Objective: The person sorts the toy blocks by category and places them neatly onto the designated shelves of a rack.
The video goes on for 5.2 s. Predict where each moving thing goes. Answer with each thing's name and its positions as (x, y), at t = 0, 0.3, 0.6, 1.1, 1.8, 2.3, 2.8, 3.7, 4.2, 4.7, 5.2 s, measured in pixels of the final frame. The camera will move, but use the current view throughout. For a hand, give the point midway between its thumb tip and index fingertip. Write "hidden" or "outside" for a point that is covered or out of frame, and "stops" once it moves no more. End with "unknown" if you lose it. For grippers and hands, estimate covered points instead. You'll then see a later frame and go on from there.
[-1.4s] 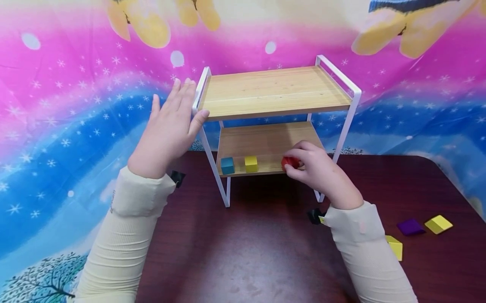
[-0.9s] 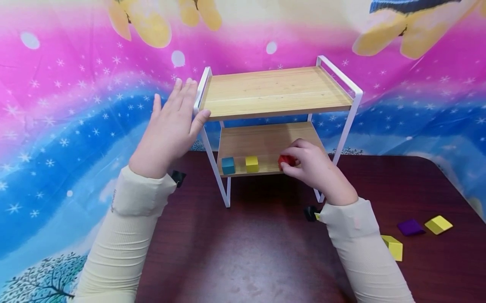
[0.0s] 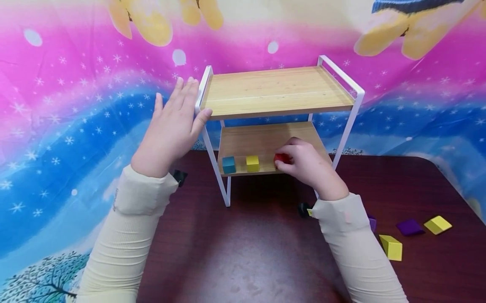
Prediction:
right hand: (278, 159) (276, 160) (275, 160) (273, 161) (274, 160) (276, 161) (285, 166) (307, 167) (318, 171) (331, 174) (347, 173)

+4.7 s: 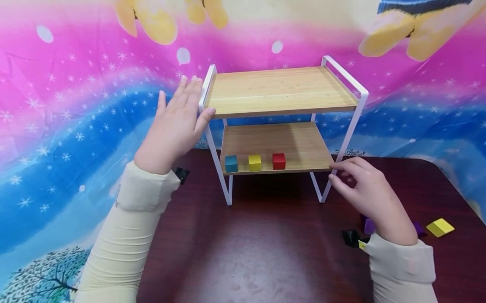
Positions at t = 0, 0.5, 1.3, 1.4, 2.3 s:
right hand: (334, 174) (350, 174) (376, 179) (379, 180) (415, 193)

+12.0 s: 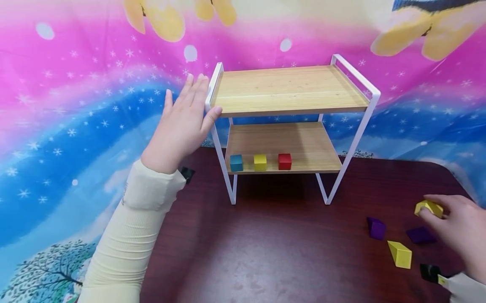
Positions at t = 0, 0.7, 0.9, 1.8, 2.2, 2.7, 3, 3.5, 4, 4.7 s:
yellow wooden block: (428, 209) (418, 208) (416, 208) (401, 202) (396, 199) (390, 194) (388, 190) (381, 188) (374, 185) (362, 181)
right hand: (432, 206) (421, 205) (417, 206) (399, 200) (393, 197) (388, 193) (386, 188) (380, 185) (374, 182) (361, 179)

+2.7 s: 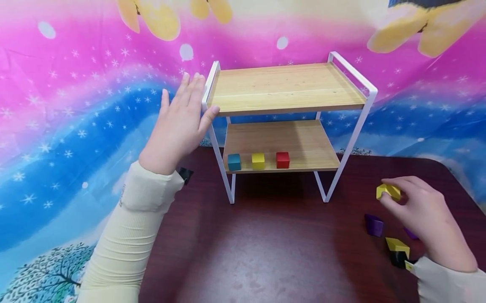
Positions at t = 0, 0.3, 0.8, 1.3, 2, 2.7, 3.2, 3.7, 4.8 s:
yellow wooden block: (388, 192) (386, 188) (379, 185) (372, 183) (360, 179) (346, 174) (339, 171) (330, 167) (319, 161)
right hand: (386, 191) (384, 185) (378, 183) (372, 180) (359, 177) (344, 172) (337, 169) (329, 165) (317, 160)

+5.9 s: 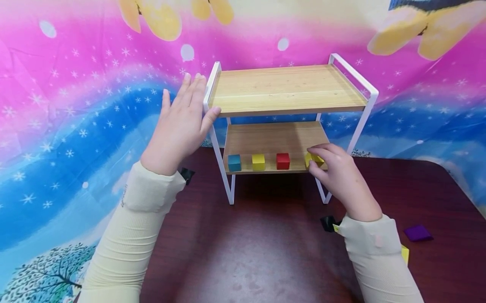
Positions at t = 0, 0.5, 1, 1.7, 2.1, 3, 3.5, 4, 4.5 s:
right hand: (312, 158) (311, 159) (310, 159) (308, 159) (308, 159) (311, 161) (318, 168) (327, 175) (338, 179)

